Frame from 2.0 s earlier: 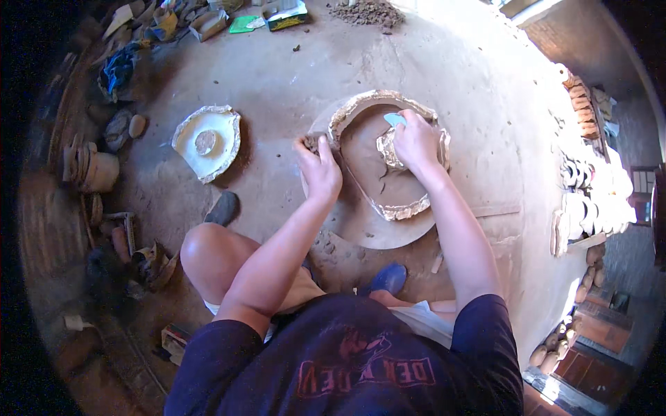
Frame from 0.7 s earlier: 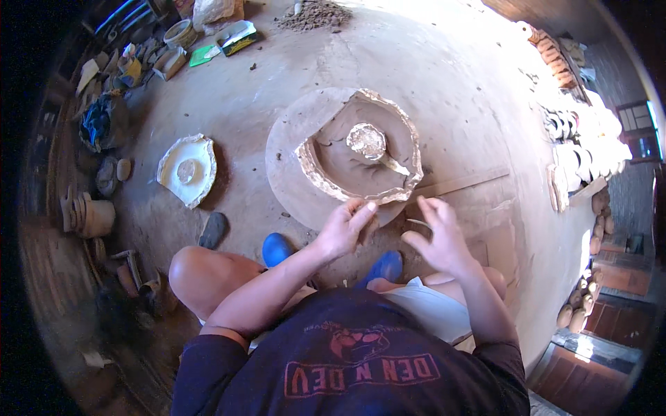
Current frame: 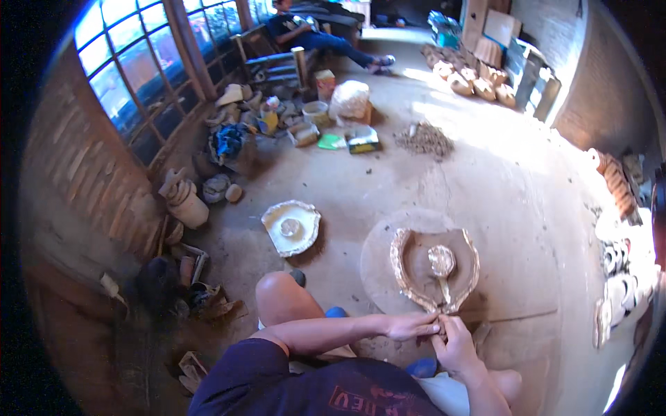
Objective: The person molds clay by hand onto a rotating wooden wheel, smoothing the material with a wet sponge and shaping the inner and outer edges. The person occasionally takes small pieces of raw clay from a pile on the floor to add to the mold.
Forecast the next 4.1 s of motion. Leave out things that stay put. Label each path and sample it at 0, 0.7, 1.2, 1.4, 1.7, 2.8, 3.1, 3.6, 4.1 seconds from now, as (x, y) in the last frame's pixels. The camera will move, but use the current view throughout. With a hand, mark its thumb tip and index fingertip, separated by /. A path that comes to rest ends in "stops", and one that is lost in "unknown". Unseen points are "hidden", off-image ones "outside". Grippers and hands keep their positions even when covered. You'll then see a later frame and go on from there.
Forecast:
clay-lined plaster mold: (436, 267) (439, 262) (442, 260) (441, 259) (437, 268) (421, 264) (421, 264) (419, 260) (425, 270)
round wooden wheel: (381, 260) (382, 261) (380, 260) (378, 257) (371, 264) (411, 242) (411, 242) (419, 287) (460, 248)
wad of clay trimmings: (439, 330) (494, 316) (493, 310) (481, 313) (501, 290) (434, 318) outside hidden hidden
left hand: (441, 322)/(440, 330) (410, 269)/(384, 247) (411, 273)/(394, 258) (409, 268)/(393, 252) (412, 237)/(414, 240) (439, 313)/(443, 269) (450, 248)/(437, 205) (389, 224)/(375, 215) (397, 253)/(390, 236)
right hand: (436, 335)/(442, 319) (511, 297)/(502, 311) (505, 296)/(500, 284) (490, 297)/(482, 292) (494, 288)/(490, 278) (457, 303)/(437, 283) (501, 342)/(490, 343) unknown

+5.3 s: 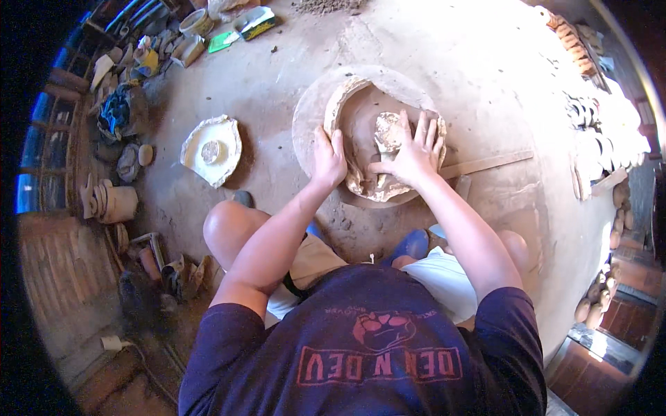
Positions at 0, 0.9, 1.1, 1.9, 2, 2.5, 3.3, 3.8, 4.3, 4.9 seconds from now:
clay-lined plaster mold: (381, 137) (380, 140) (382, 140) (357, 119) (360, 119) (353, 106) (344, 110) (347, 109) (374, 129) (400, 141)
round wooden wheel: (310, 120) (308, 117) (311, 115) (403, 173) (403, 173) (403, 173) (403, 173) (403, 173) (403, 173) (320, 132)
left hand: (337, 132)/(325, 123) (334, 135)/(314, 129) (336, 134)/(317, 128) (323, 116)/(303, 113) (324, 113)/(306, 110) (323, 113)/(314, 115) (318, 115)/(318, 116) (311, 122)/(312, 126) (349, 139)/(320, 126) (396, 106)/(380, 93)
right hand: (377, 168)/(408, 110) (391, 162)/(409, 117) (394, 160)/(410, 119) (547, 299)/(550, 304) (508, 340)/(505, 348) (454, 390)/(444, 403) (447, 400)/(440, 396) (452, 378)/(450, 378) (463, 368)/(461, 365) (565, 281)/(576, 283)

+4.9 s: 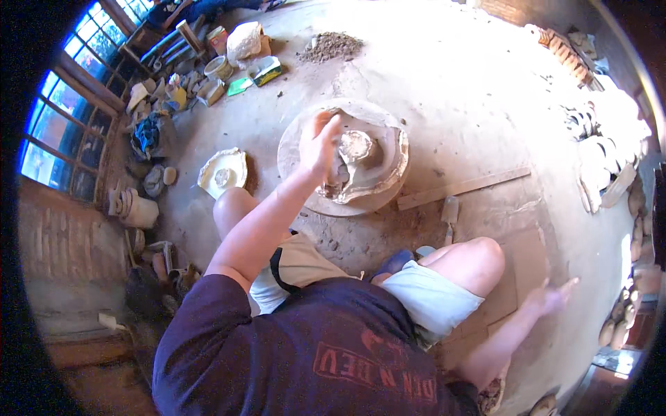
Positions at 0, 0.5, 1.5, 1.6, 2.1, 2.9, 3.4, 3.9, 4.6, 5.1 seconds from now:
clay-lined plaster mold: (359, 154) (335, 155) (335, 155) (335, 155) (335, 155) (342, 155) (356, 154) (361, 153) (356, 153) (355, 150)
round wooden wheel: (293, 151) (288, 166) (288, 166) (288, 166) (288, 166) (288, 166) (290, 133) (291, 153) (286, 156) (286, 156)
lump of brown clay: hidden (368, 206) (351, 191) (350, 188) (355, 196) (276, 143) (289, 148) (310, 149) (305, 149) (305, 139)
left hand: (337, 119)/(332, 114) (368, 166)/(401, 173) (348, 177)/(349, 185) (343, 175)/(345, 180) (350, 183)/(351, 202) (291, 143)/(293, 149) (295, 143)/(293, 151) (318, 149)/(308, 149) (315, 149)/(305, 149) (312, 141)/(302, 140)
right hand: (560, 278)/(576, 279) (338, 227)/(364, 176) (345, 197)/(346, 177) (341, 195)/(342, 173) (347, 203)/(351, 184) (373, 166)/(372, 158) (341, 182)/(353, 174) (366, 178)/(386, 137) (359, 172)/(380, 139) (350, 167)/(380, 141)

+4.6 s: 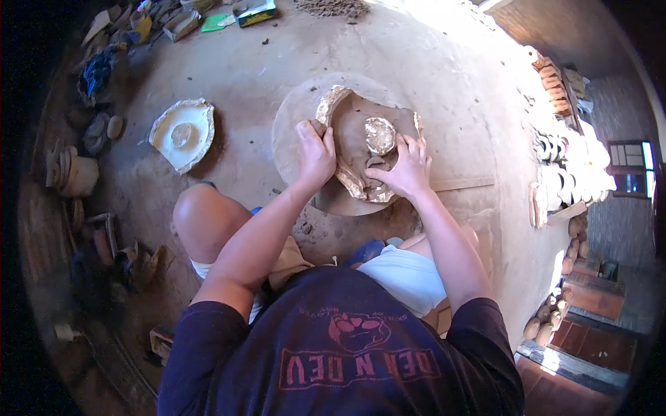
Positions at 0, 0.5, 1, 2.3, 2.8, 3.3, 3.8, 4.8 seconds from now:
clay-lined plaster mold: (370, 144) (372, 142) (369, 144) (347, 144) (346, 146) (350, 145) (367, 136) (367, 136)
round wooden wheel: (291, 130) (291, 130) (290, 119) (308, 191) (302, 188) stops
lump of brown clay: (317, 127) (319, 114) (311, 124) (301, 102) (302, 96) (302, 94) (362, 151) (369, 178)
left hand: (330, 130)/(316, 125) (330, 119)/(314, 113) (322, 126)/(304, 122) (313, 104)/(298, 101) (314, 100)/(299, 97) (315, 97)/(298, 92) (369, 156)/(364, 160) (362, 160)/(357, 171)
right hand: (374, 169)/(404, 138) (366, 161)/(404, 140) (365, 168)/(396, 136) (351, 177)/(336, 160) (363, 180)/(342, 164) (364, 190)/(342, 170) (375, 168)/(380, 145) (378, 179)/(380, 166)

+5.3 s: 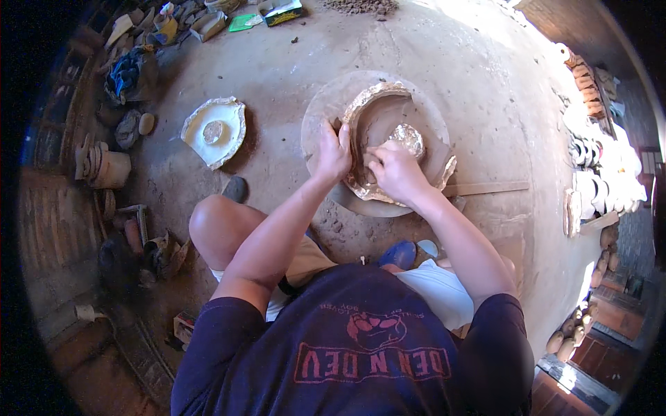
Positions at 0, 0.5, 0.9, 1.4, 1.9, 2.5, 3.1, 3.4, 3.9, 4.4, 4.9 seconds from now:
clay-lined plaster mold: (395, 144) (400, 140) (402, 142) (402, 139) (401, 140) (408, 140) (411, 140) (412, 141) (419, 141) (419, 142) (407, 140)
round wooden wheel: (321, 109) (321, 119) (321, 128) (321, 130) (322, 132) (324, 130) (326, 125) stops
lump of brown clay: (336, 126) (337, 135) (343, 150) (350, 160) (351, 165) (350, 162) (344, 157) (347, 159) (348, 160) (345, 157) (340, 152)
left hand: (346, 126)/(335, 122) (348, 136)/(338, 134) (356, 150)/(342, 147) (364, 159)/(348, 156) (372, 163)/(361, 164) (374, 160)/(366, 161) (367, 156)/(361, 156) (371, 158)/(365, 156) (371, 158)/(368, 159) (367, 156)/(361, 157) (362, 151)/(356, 152)
right hand: (374, 162)/(371, 151) (399, 198)/(395, 177) (414, 197)/(416, 176) (392, 194)/(393, 177) (424, 205)/(421, 176) (416, 222)/(417, 189) (418, 224)/(415, 186) (416, 235)/(420, 192) (417, 228)/(419, 185) (416, 214)/(418, 179) (406, 201)/(410, 181)

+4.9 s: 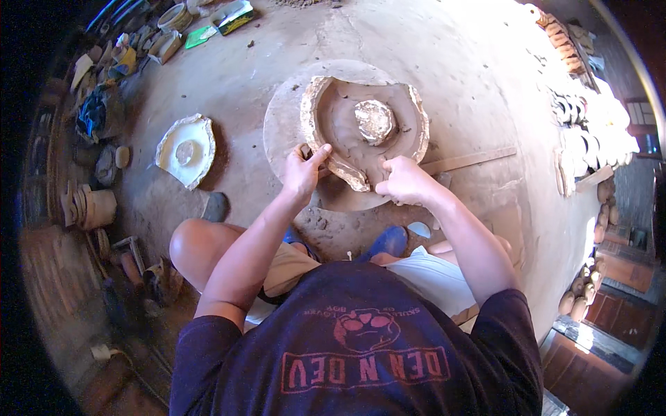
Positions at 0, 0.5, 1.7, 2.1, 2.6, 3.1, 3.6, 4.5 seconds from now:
clay-lined plaster mold: (364, 131) (364, 127) (365, 124) (367, 137) (333, 116) (317, 98) (322, 98) (323, 95)
round wooden wheel: (282, 127) (281, 130) (284, 133) (287, 118) (368, 166) (353, 161) stops
left hand: (328, 146)/(323, 148) (333, 148)/(329, 153) (332, 149)/(316, 144) (338, 155)/(308, 136) (294, 126)/(276, 118) (284, 103)/(273, 101) (305, 102)/(291, 99) (294, 102)/(280, 100)
right hand: (382, 191)/(385, 169) (349, 179)/(345, 167) (446, 187)/(448, 184) (535, 211)/(538, 199) (487, 289)/(486, 290) (459, 367)/(455, 374) (446, 387)/(447, 390) (436, 374)/(433, 377)

